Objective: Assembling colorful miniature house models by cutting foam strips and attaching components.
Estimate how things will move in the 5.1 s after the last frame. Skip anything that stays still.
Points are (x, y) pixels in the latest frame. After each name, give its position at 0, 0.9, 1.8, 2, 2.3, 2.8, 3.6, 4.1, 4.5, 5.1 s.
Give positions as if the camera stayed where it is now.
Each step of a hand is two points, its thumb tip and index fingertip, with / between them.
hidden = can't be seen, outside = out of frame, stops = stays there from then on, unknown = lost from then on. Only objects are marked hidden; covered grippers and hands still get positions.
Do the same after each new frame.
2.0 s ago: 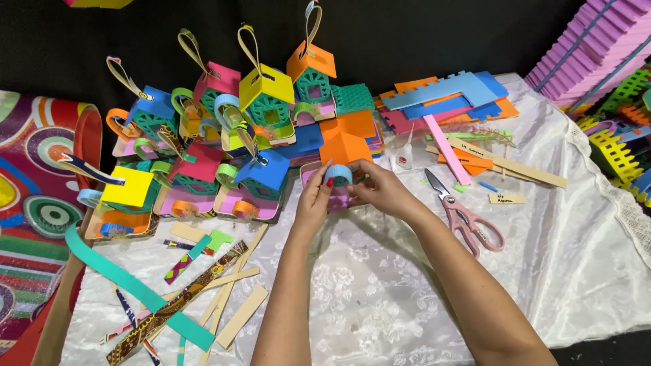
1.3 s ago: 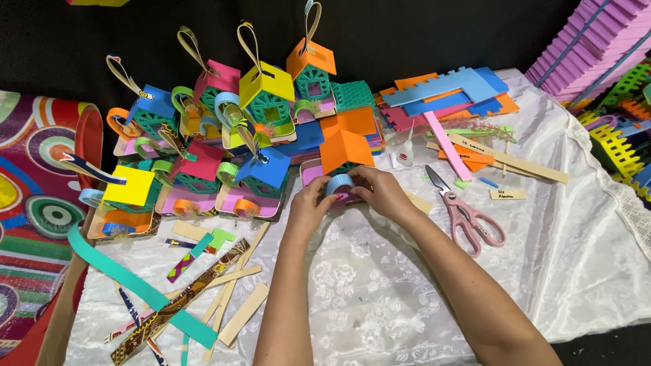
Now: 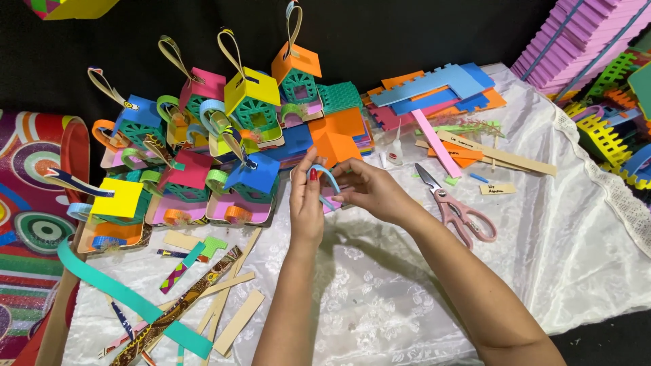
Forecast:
light blue foam strip: (325, 171) (323, 164) (320, 175) (318, 175) (321, 157) (347, 178) (364, 169) (352, 165) (351, 168) (348, 172)
left hand: (312, 176)/(311, 150) (319, 180)/(305, 149) (328, 179)/(323, 168) (326, 180)/(324, 167) (310, 178)/(302, 150) (339, 187)/(349, 175) (346, 187)/(349, 176) (335, 186)/(343, 181) (334, 189)/(340, 179) (332, 194)/(341, 184)
right hand: (333, 203)/(329, 176) (331, 202)/(332, 175) (325, 200)/(326, 181) (325, 202)/(326, 181) (347, 187)/(342, 169) (358, 159)/(359, 122) (353, 183)/(349, 134) (354, 181)/(360, 126) (351, 187)/(356, 131) (348, 188)/(350, 144)

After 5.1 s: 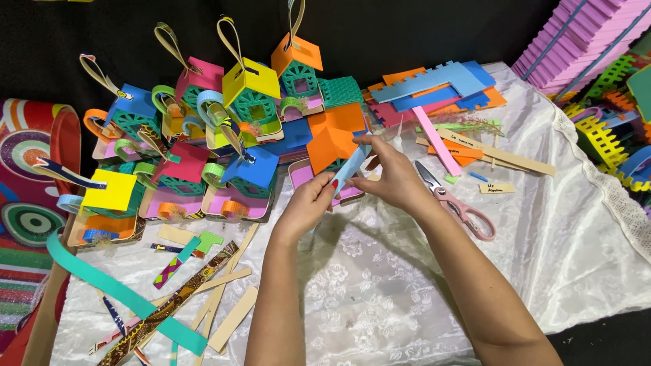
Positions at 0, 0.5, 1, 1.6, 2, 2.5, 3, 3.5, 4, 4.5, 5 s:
light blue foam strip: (350, 167) (350, 167) (352, 170) (361, 221) (363, 224) (345, 225) stops
orange foam rectangle: (404, 76) (404, 76) (404, 76) (404, 76) (404, 76) (404, 76) (404, 76) (404, 76) (413, 69) (422, 60) (348, 180)
left hand: (333, 189)/(342, 179) (334, 188)/(340, 176) (335, 188)/(342, 177) (340, 226)/(345, 220) (348, 221)/(351, 214) (398, 231)/(397, 227) (397, 238)/(400, 235) (399, 233)/(401, 233) (397, 234)/(399, 235) (396, 233)/(400, 232) (315, 184)/(339, 177)
right hand: (350, 184)/(353, 139) (347, 183)/(354, 141) (348, 185)/(355, 145) (426, 151)/(429, 146) (474, 183)/(476, 178) (425, 156)/(424, 148) (459, 113)/(449, 114) (428, 95)/(416, 86) (403, 99)/(398, 97) (441, 51)/(440, 49) (363, 209)/(352, 210)

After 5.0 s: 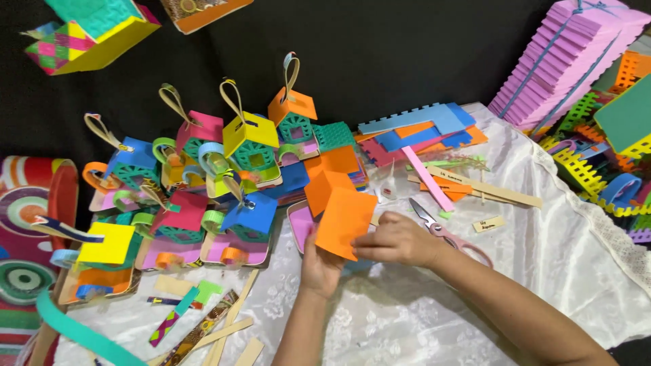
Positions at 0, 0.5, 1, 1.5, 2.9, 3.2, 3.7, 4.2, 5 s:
orange foam rectangle: (345, 223) (363, 257) (354, 273) (354, 277) (356, 273) stops
left hand: (313, 226)/(335, 218) (347, 268)/(355, 245) (348, 261)/(352, 244) (352, 258)/(354, 244) (354, 245)/(354, 237) (358, 248)/(358, 245) (359, 247)/(354, 242) (359, 248)/(354, 244) (355, 246)/(351, 239)
right hand: (362, 252)/(352, 254) (371, 226)/(370, 225) (382, 239)/(366, 225) (367, 246)/(364, 240) (372, 250)/(366, 235) (372, 248)/(368, 235) (372, 247)/(368, 238) (371, 246)/(368, 239) (372, 240)/(371, 238)

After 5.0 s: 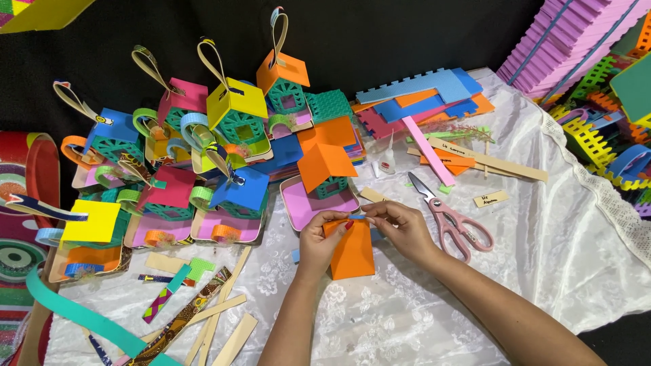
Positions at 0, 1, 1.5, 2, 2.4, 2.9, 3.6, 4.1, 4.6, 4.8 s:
small blue foam scrap: (357, 217) (357, 220) (355, 220) (356, 219) (356, 220) (358, 221) (358, 222) (481, 91) (434, 89) hidden
orange foam rectangle: (351, 249) (346, 255) (344, 254) (345, 251) (345, 253) (345, 253) (345, 253) (437, 97) (388, 85) (388, 85)
left hand: (349, 224)/(344, 217) (349, 226)/(349, 221) (348, 224)/(348, 218) (347, 224)/(346, 211) (347, 224)/(348, 217) (350, 225)/(348, 216) (351, 226)/(348, 218) (363, 237)/(361, 220) (371, 250)/(377, 241) (374, 249)/(376, 241)
right hand: (367, 218)/(365, 215) (362, 222)/(358, 217) (365, 220)/(362, 217) (365, 218)/(363, 216) (365, 221)/(361, 217) (362, 224)/(361, 218) (361, 224)/(359, 215) (485, 101)/(487, 105) (437, 93)/(436, 91) (414, 100)/(404, 98)

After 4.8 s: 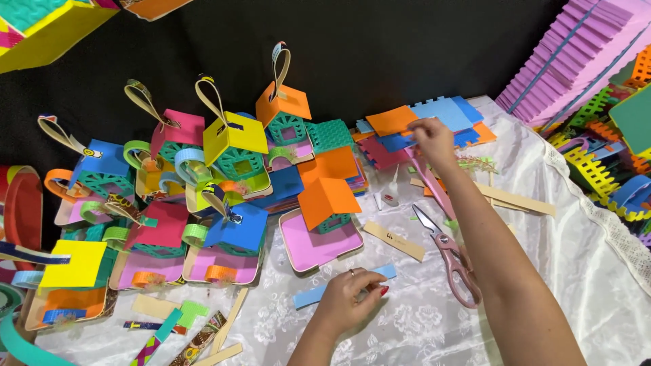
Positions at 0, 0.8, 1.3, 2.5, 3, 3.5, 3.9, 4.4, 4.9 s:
orange foam rectangle: (393, 120) (393, 120) (393, 120) (393, 120) (393, 120) (393, 120) (384, 95) (387, 121) (389, 127)
large blue foam sheet: (402, 141) (402, 141) (402, 141) (402, 141) (402, 141) (402, 141) (405, 112) (437, 129) (433, 136)
long notched orange foam piece: (423, 129) (423, 129) (423, 129) (423, 129) (423, 129) (423, 129) (371, 95) (403, 130) (401, 135)
left hand: (382, 291)/(385, 282) (378, 288)/(383, 281) (366, 277)/(371, 266) stops
right hand: (418, 130)/(408, 128) (385, 150)/(386, 144) (401, 156)/(395, 146) (392, 143)/(394, 143) (389, 135)/(385, 136) (395, 146)/(399, 142) (409, 103)/(408, 100) (396, 160)/(392, 152) (388, 165)/(385, 155)

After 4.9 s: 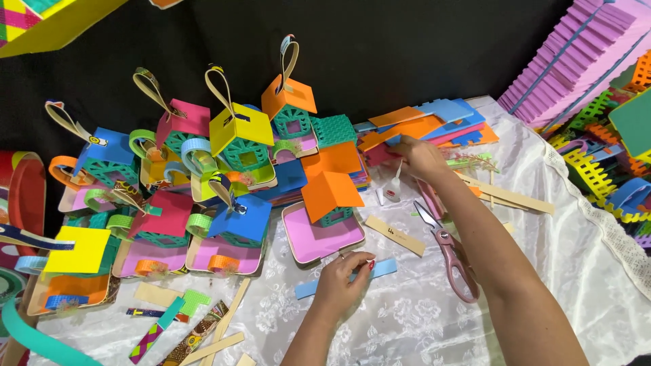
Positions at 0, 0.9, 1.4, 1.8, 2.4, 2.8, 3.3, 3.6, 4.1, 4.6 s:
small blue foam scrap: hidden hidden hidden hidden hidden hidden (452, 220) (445, 221) (453, 207) (379, 258)
large blue foam sheet: (439, 130) (424, 107) (417, 183) (378, 309) (375, 316) (374, 315) (366, 322) (325, 309) (323, 303) (333, 315)
long notched orange foam piece: (407, 129) (402, 140) (402, 140) (402, 140) (416, 117) (415, 134) stops
left hand: (367, 267)/(374, 258) (366, 267)/(373, 258) (366, 267)/(369, 255) (361, 268)/(364, 250) (371, 286)/(371, 259) (366, 286)/(368, 255) (355, 277)/(363, 247) (347, 252)/(363, 240) (351, 248)/(359, 232) (358, 255)/(356, 237)
right hand: (391, 161)/(389, 151) (431, 87)/(437, 83) (450, 172)/(456, 163) (409, 159)/(405, 150) (438, 128)/(431, 124) (444, 156)/(437, 161) (456, 224)/(455, 220) (462, 271)/(470, 252) (454, 216)/(455, 207) (375, 259)/(372, 255)

